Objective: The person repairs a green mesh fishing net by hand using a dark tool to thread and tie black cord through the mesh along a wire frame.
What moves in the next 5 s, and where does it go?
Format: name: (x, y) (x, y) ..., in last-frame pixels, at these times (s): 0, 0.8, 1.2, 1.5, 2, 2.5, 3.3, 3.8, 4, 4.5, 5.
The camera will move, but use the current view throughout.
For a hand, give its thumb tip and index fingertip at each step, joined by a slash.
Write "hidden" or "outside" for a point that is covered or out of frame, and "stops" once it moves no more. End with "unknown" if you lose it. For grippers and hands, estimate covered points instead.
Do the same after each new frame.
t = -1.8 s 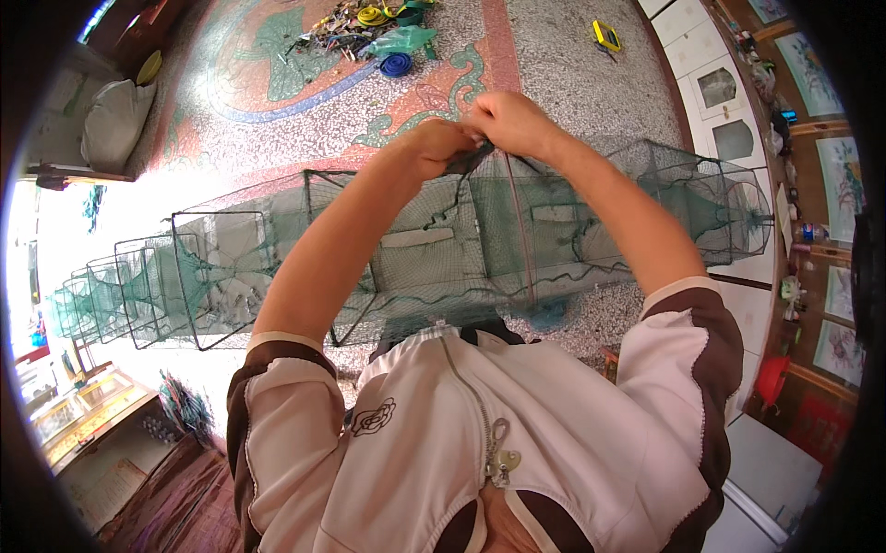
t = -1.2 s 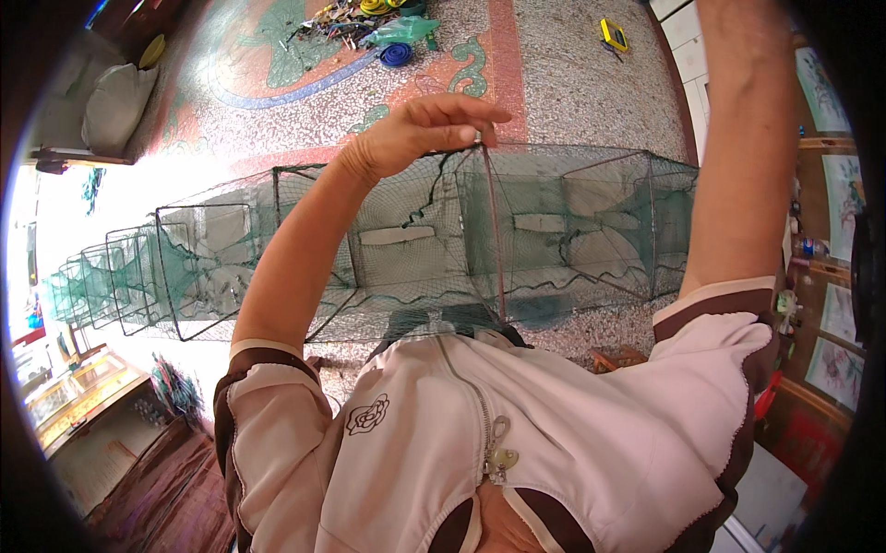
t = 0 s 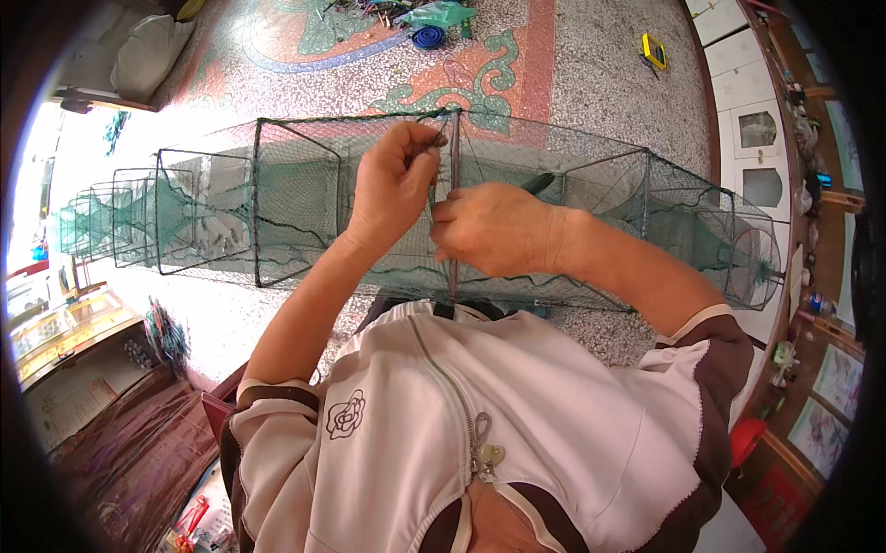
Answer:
long green mesh fishing trap net: (422, 228) (466, 212) (465, 209) (466, 212) (467, 214) (465, 212) (463, 218) stops
netting needle wound with dark green twine: (534, 185) (547, 64) (506, 89) (531, 83) (594, 74) (697, 74) (590, 120) (538, 133) (551, 102) outside (573, 54)
left hand: (428, 154)/(435, 140) (459, 160)/(467, 148) (461, 160)/(469, 145) (463, 158)/(467, 145) (461, 162)/(440, 120) (460, 160)/(477, 98) (465, 159)/(446, 130) (466, 152)/(442, 135) (463, 153)/(437, 133) (467, 156)/(433, 114) (463, 160)/(451, 142)
right hand: (448, 263)/(457, 249) (504, 71)/(502, 69) (484, 112)/(475, 101) (438, 123)/(435, 112) (363, 69)/(371, 80) unknown

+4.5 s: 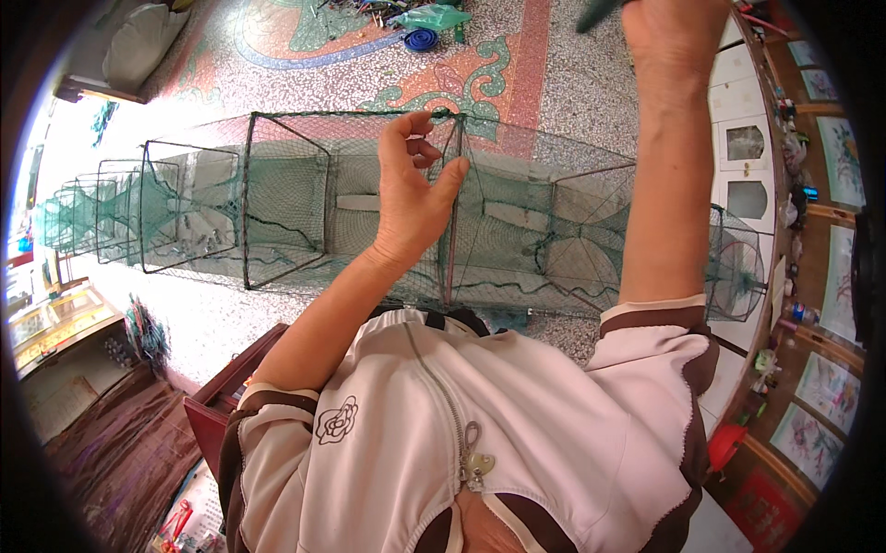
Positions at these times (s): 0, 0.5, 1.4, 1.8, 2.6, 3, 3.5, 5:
netting needle wound with dark green twine: (598, 12) (574, 65) (537, 140) hidden hidden (525, 152) (526, 155) (815, 390)
left hand: (459, 163)/(428, 119) (456, 167)/(445, 148) (457, 163)/(437, 155) (450, 164)/(434, 142) (456, 171)/(454, 160) (446, 180)/(436, 170) (462, 176)/(438, 148) (462, 182)/(464, 156)

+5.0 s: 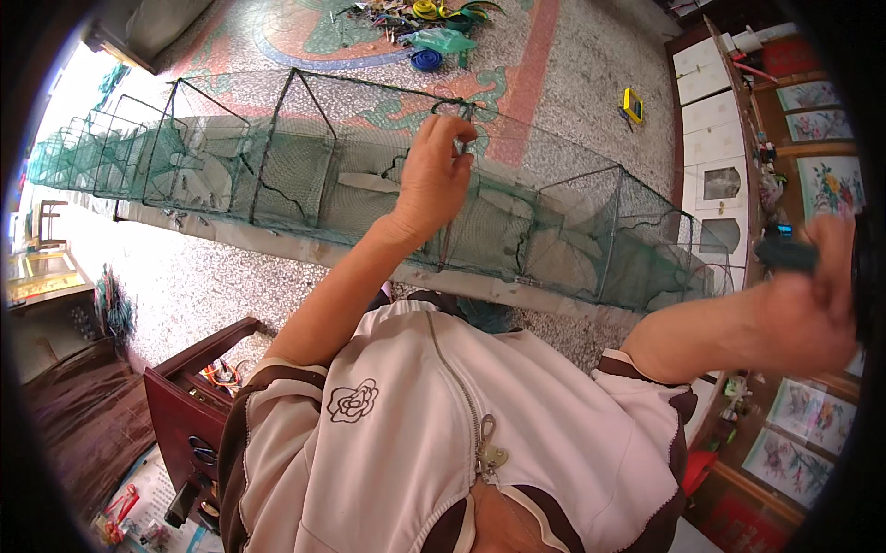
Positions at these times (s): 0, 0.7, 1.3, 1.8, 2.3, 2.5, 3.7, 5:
long green mesh fishing trap net: (468, 200) (455, 202) (456, 206) (452, 198) (466, 206) (461, 208) (451, 208) (464, 200)
netting needle wound with dark green twine: (789, 256) (516, 146) (529, 99) (550, 22) hidden hidden hidden hidden
left hand: (468, 159)/(474, 134) (467, 167)/(448, 150) (463, 163)/(448, 154) (457, 162)/(427, 131) (464, 169)/(468, 146) (457, 178)/(453, 165) (464, 178)/(445, 159) (455, 188)/(453, 171)

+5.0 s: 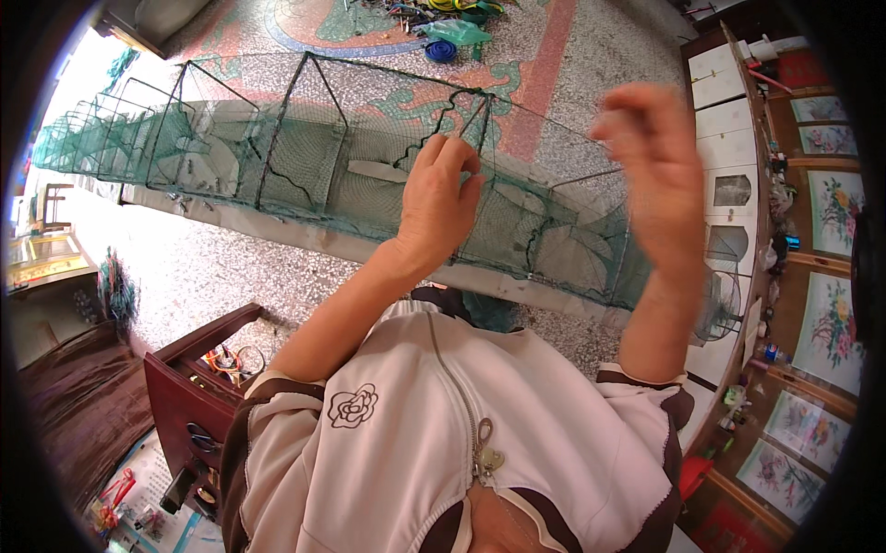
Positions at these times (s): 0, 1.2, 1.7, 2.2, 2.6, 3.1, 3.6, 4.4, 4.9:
long green mesh fishing trap net: (482, 194) (464, 221) (475, 196) (472, 192) (470, 183) (403, 164) (466, 185) (467, 185) (433, 161)
netting needle wound with dark green twine: hidden hidden (725, 230) (623, 194) (589, 185) (536, 190) (579, 122) (611, 199) (538, 193)
left hand: (472, 181)/(471, 163) (476, 179)/(459, 147) (481, 175)/(471, 130) (460, 194)/(463, 182) (470, 203)/(452, 170) (471, 205)/(455, 180) (470, 202)/(453, 149) (465, 224)/(456, 190) (469, 222)/(448, 187)
right hand: (622, 120)/(615, 100) (362, 102)/(378, 91) unknown

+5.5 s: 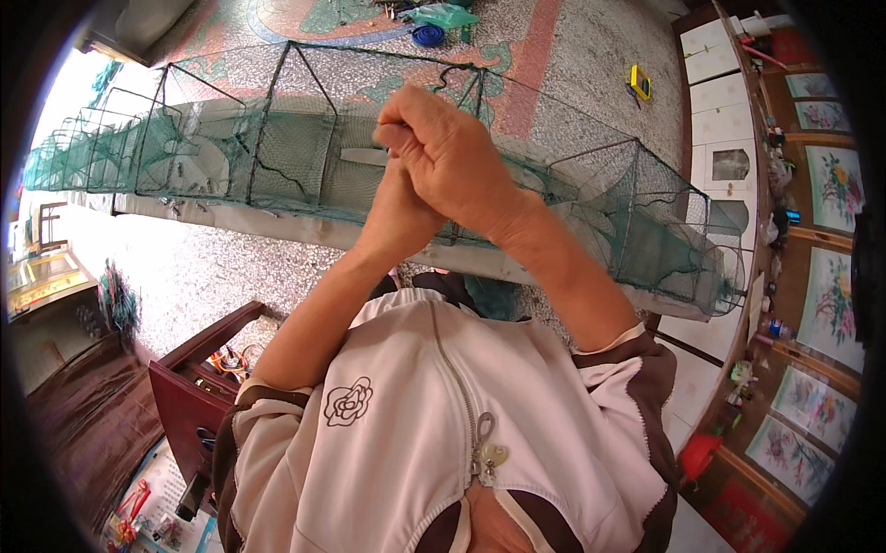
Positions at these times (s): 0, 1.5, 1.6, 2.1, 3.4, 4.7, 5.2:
long green mesh fishing trap net: (367, 159) (442, 162) (433, 159) (425, 156) (428, 157) (344, 170) (453, 166)
netting needle wound with dark green twine: hidden (602, 180) (513, 180) (540, 180) hidden hidden hidden
left hand: (459, 194)/(448, 154) (433, 226)/(443, 227) (436, 218)/(443, 219) (443, 219)/(446, 221) (457, 212)/(473, 203) (430, 240)/(435, 235) (444, 207)/(442, 172)
right hand: (378, 129)/(388, 123) (509, 179)/(507, 172) (492, 178)/(491, 172) (435, 168)/(446, 164) unknown

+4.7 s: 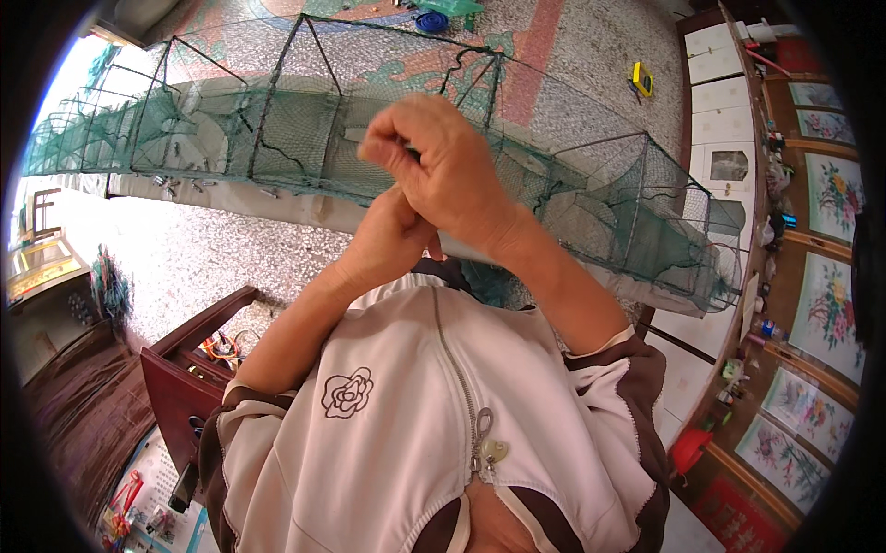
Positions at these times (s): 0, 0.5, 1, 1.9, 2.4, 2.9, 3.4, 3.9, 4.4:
long green mesh fishing trap net: (353, 145) (467, 145) (447, 144) (435, 146) (442, 150) (453, 145) (447, 155) (439, 152) (460, 142)
netting needle wound with dark green twine: hidden hidden hidden (551, 182) (490, 163) (581, 188) (618, 200) (497, 195) (483, 196)
left hand: (439, 220)/(445, 216) (456, 187)/(456, 151) (458, 207)/(477, 204) (441, 222)/(450, 223) (443, 223)/(450, 206) (477, 208)/(494, 194) (421, 245)/(447, 241) (433, 226)/(445, 224) (419, 237)/(427, 232)

